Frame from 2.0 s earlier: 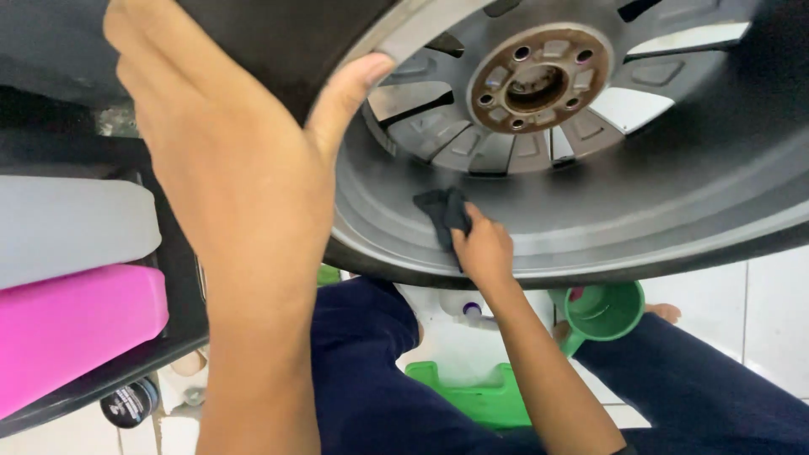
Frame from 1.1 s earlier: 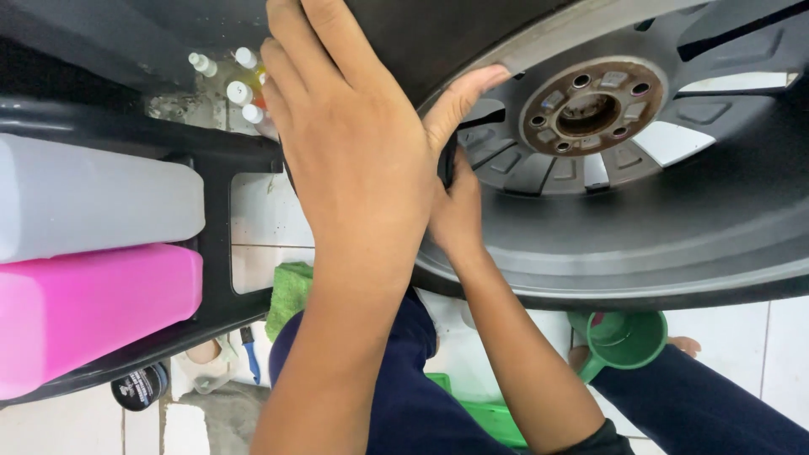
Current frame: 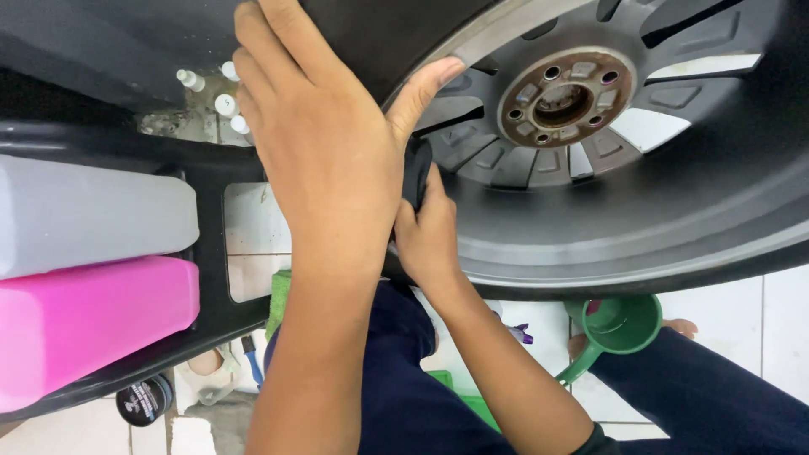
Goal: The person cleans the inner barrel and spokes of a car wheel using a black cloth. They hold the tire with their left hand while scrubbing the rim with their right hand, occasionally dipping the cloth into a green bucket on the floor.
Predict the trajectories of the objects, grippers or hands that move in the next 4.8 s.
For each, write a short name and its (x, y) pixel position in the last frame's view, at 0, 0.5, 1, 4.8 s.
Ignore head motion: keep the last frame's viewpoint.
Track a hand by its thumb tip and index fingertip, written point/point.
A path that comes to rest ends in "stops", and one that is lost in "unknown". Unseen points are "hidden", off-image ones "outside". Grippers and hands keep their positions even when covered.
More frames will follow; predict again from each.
black cloth: (417, 171) (399, 197) (433, 221) (730, 213)
car wheel with tire: (561, 116) (588, 124) (592, 129) hidden
right hand: (405, 200)/(400, 170) (402, 218)/(411, 200) (440, 238)/(450, 224) (730, 245)/(733, 209)

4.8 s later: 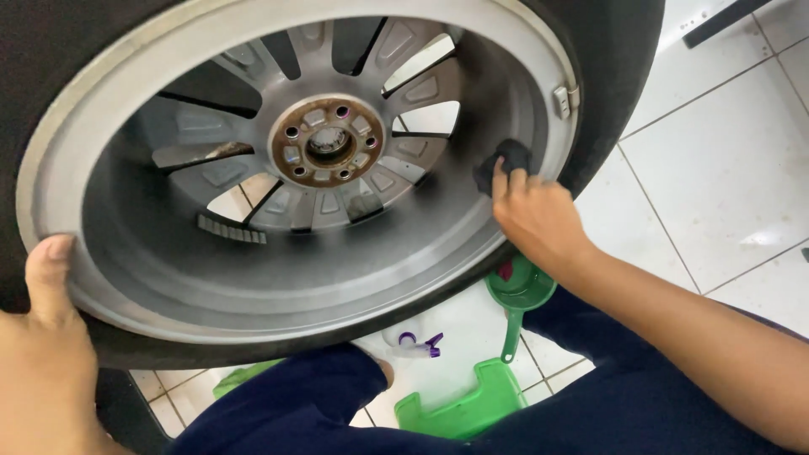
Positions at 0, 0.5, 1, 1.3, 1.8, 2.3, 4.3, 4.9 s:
black cloth: (503, 166) (487, 166) (496, 154) (474, 110) (489, 111) (490, 132) (473, 151) (398, 238)
right hand: (518, 191)/(503, 161) (496, 190)/(487, 166) (496, 192)/(484, 212) (488, 149)/(486, 147) (499, 153)/(495, 163) (500, 163)/(488, 131) (484, 186)/(477, 199) (412, 253)/(401, 227)

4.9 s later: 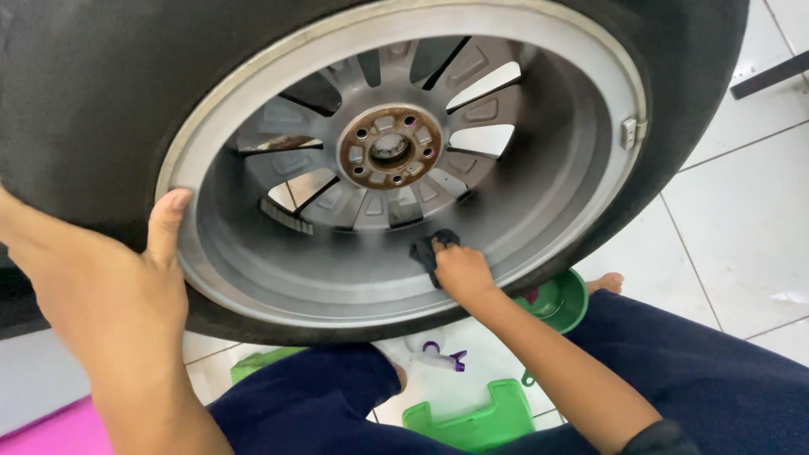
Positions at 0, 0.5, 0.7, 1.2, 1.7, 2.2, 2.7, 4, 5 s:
black cloth: (434, 250) (400, 249) (427, 225) (416, 225) (419, 225) (410, 229) (420, 237) (411, 251) (411, 251)
car wheel with tire: (391, 158) (371, 173) (368, 176) (371, 175) (370, 174) (370, 173) (371, 172) (377, 172) (382, 166)
left hand: (185, 181)/outside (191, 171)/outside (194, 174)/outside (227, 204)/outside (221, 202)/outside (213, 207)/outside (216, 202)/outside (211, 207)/outside (204, 215)/outside
right hand: (445, 267)/(437, 241) (410, 266)/(408, 240) (435, 241)/(442, 229) (429, 239)/(434, 220) (433, 238)/(435, 222) (417, 246)/(421, 217) (429, 258)/(432, 226) (481, 297)/(514, 304) (450, 286)/(510, 288)

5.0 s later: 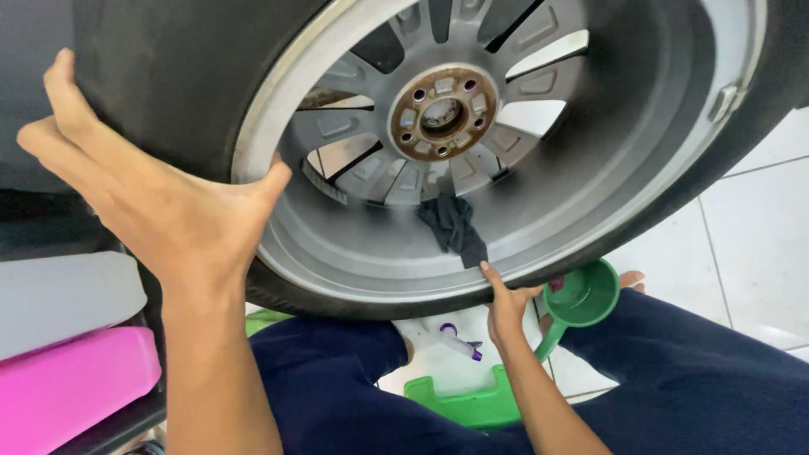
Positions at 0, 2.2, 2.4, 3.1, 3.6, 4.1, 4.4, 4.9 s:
black cloth: (453, 225) (453, 225) (436, 213) (468, 195) (441, 223) (443, 213) (420, 234) (408, 233)
car wheel with tire: (444, 128) hidden hidden hidden (446, 134) (438, 136) (428, 142) (424, 142)
right hand: (485, 265)/(542, 273) (467, 256)/(514, 232) (417, 235)/(434, 192) (475, 213)/(463, 194) (446, 248)/(427, 224) (458, 244)/(438, 217) (427, 253)/(408, 233) (418, 249)/(401, 232)

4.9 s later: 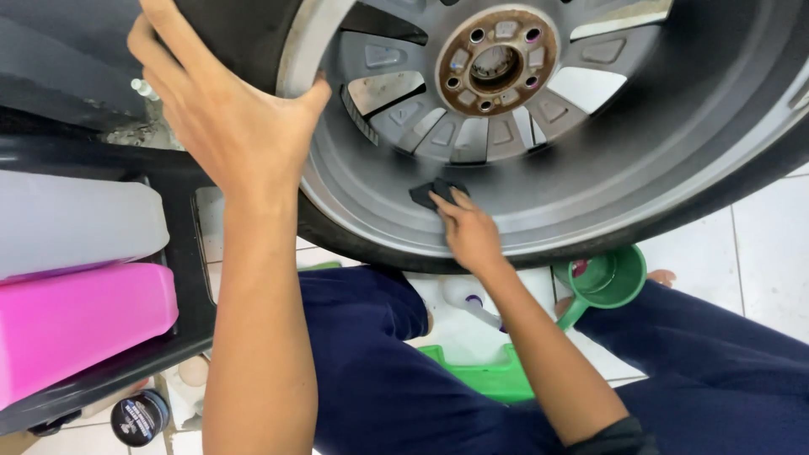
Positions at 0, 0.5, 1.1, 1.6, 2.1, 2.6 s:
black cloth: (437, 195) (458, 201) (484, 178) (467, 175) (463, 176) (458, 176)
left hand: (323, 84)/outside (321, 83)/outside (321, 85)/outside (325, 78)/(162, 6) (324, 74)/(166, 12) (322, 77)/(156, 5)
right hand: (445, 213)/(430, 193) (470, 226)/(450, 201) (489, 206)/(475, 177) (472, 195)/(459, 173) (468, 196)/(453, 175) (463, 199)/(448, 176)

